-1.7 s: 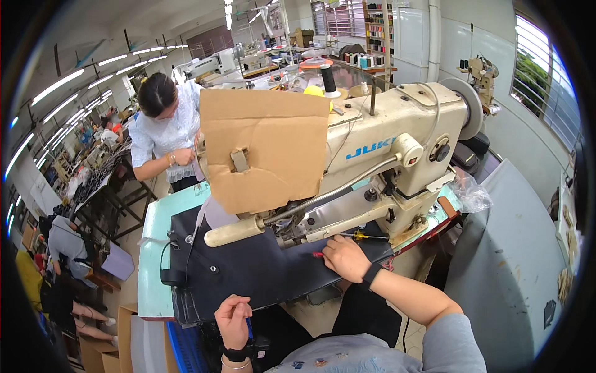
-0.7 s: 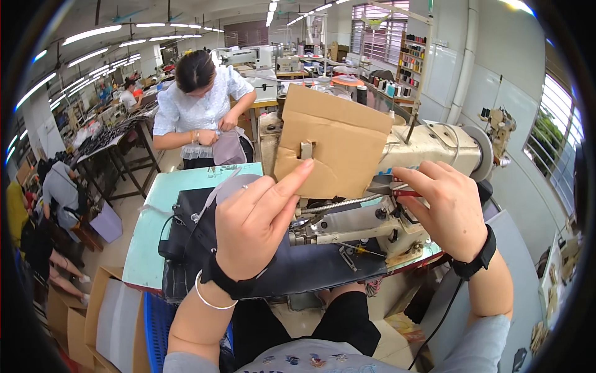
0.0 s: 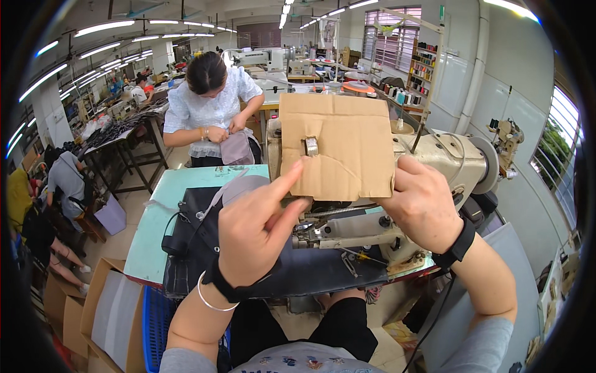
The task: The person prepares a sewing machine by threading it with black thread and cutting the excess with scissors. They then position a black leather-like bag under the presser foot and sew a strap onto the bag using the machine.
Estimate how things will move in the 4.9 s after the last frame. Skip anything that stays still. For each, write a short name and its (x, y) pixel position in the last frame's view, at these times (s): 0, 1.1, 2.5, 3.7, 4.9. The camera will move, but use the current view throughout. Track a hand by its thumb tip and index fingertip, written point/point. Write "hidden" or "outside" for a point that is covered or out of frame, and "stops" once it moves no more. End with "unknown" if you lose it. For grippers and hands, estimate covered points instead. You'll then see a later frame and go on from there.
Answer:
left hand: (295, 209)/(291, 166) (211, 252)/(223, 269) (270, 291)/(275, 282) (235, 325)/(237, 326) (240, 311)/(244, 315)
right hand: (388, 205)/(378, 197) (388, 204)/(376, 195) (330, 277)/(335, 267) (254, 309)/(241, 305) (262, 322)/(260, 321)

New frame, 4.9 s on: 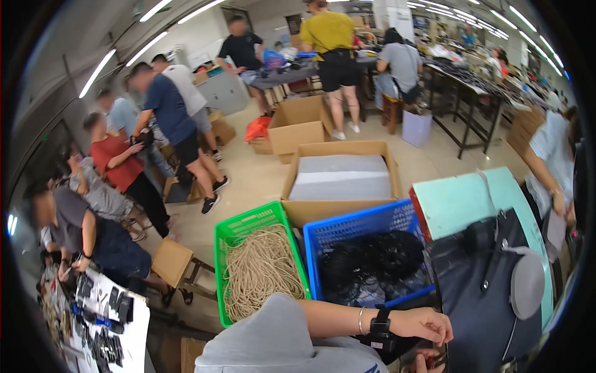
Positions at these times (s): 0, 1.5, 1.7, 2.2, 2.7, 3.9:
left hand: (438, 342)/(433, 345) (379, 265)/(378, 264) (370, 277)/(370, 275) (412, 273)/(417, 259) (484, 362)/(493, 356) (499, 361)/(506, 356)
right hand: (418, 356)/(419, 353) (421, 354)/(424, 354) (422, 360)/(425, 359) outside outside outside

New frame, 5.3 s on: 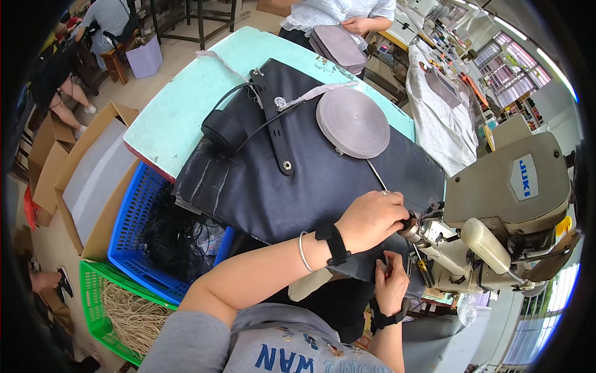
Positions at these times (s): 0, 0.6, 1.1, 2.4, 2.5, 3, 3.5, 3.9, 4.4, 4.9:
red-handled thread snips: (387, 268) (388, 266) (385, 265) (373, 267) (375, 267) (376, 277) (406, 291) (422, 296) (451, 303) hidden
metal bobbin case: (410, 225) (411, 225) hidden (352, 265) (353, 266) (335, 247) (212, 189) (287, 238) (300, 231) (305, 234)
small metal bobbin: hidden hidden hidden hidden (358, 265) (357, 272) (396, 284) (424, 287) hidden hidden
left hand: (400, 226)/(403, 218) (402, 227)/(406, 220) (402, 224)/(404, 219) (347, 272)/(369, 257) (347, 272)/(368, 256) (332, 258)/(347, 236) (214, 196)/(211, 174) (284, 245)/(295, 226) (295, 238)/(307, 219) (301, 242)/(314, 224)
right hand: (380, 264)/(388, 256) (381, 262)/(389, 256) (380, 263)/(387, 255) (354, 267)/(355, 255) (356, 269)/(355, 258) (353, 283)/(356, 268) (394, 291)/(398, 282) (416, 294)/(430, 284) (449, 299)/(455, 300) (448, 291)/(455, 291)

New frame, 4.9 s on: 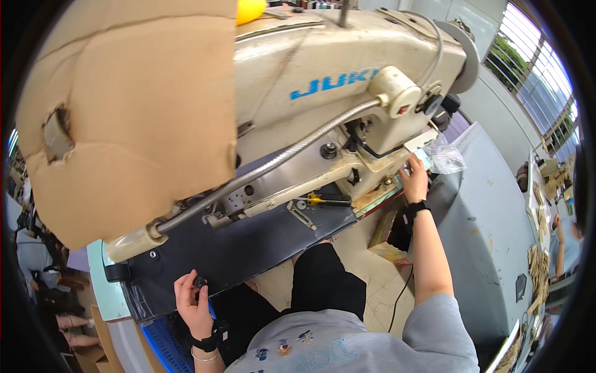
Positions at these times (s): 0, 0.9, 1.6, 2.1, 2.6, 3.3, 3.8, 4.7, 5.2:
metal bobbin case: (199, 282) hidden hidden hidden (226, 289) (209, 297) (217, 294) hidden hidden
left hand: (205, 287)/(195, 272) (222, 283)/(211, 273) (224, 282)/(213, 272) (221, 300)/(212, 287) (232, 291)/(225, 276) (210, 303)/(208, 284) (214, 295)/(216, 282) (242, 274)/(238, 260) (257, 265)/(259, 254)

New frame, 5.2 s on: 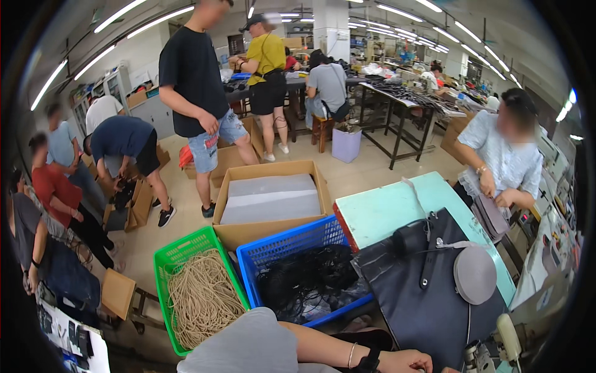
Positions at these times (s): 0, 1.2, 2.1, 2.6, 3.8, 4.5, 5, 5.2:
red-handled thread snips: hidden hidden outside outside outside (444, 364) outside outside
metal bobbin case: hidden (415, 366) (417, 347) (419, 350) (406, 364) (414, 365) (447, 325) (457, 343)
left hand: outside (414, 369)/(424, 363) (415, 350)/(426, 346) (416, 353)/(427, 348) (400, 364)/(416, 367) (415, 359)/(423, 360) (442, 324)/(451, 318) (452, 343)/(460, 335)
right hand: (446, 368)/(446, 370) outside outside outside/(441, 364) outside (440, 354)/(444, 348) (443, 367)/(443, 361) outside

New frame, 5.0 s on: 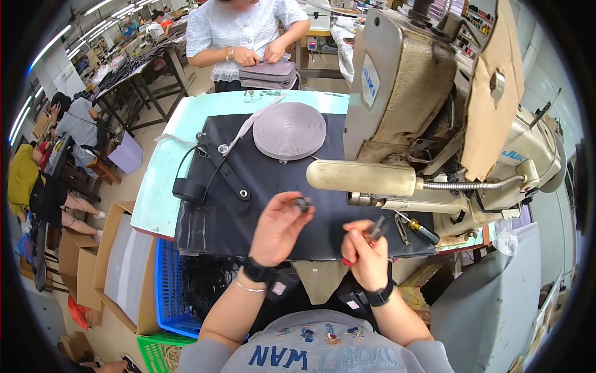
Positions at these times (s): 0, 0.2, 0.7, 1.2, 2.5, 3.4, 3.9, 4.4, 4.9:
red-handled thread snips: (371, 237) (385, 251) (385, 240) (383, 242) hidden hidden hidden (381, 260) (343, 277)
metal bobbin case: (302, 204) (337, 199) (360, 187) (365, 187) hidden hidden hidden hidden hidden
left hand: (295, 210)/(297, 195) (334, 204)/(332, 190) (353, 191)/(355, 178) (355, 195)/(359, 183) (359, 242)/(349, 240) (361, 241)/(355, 239) (330, 265)/(330, 259) (313, 261)/(315, 258) (329, 250)/(332, 246)
right hand: (353, 231)/(346, 228) (367, 247)/(367, 240) (369, 236)/(365, 233) (366, 239)/(364, 236) (367, 237)/(366, 237) (370, 249)/(368, 250) (362, 262)/(365, 266) (370, 260)/(372, 249) (348, 262)/(325, 266)

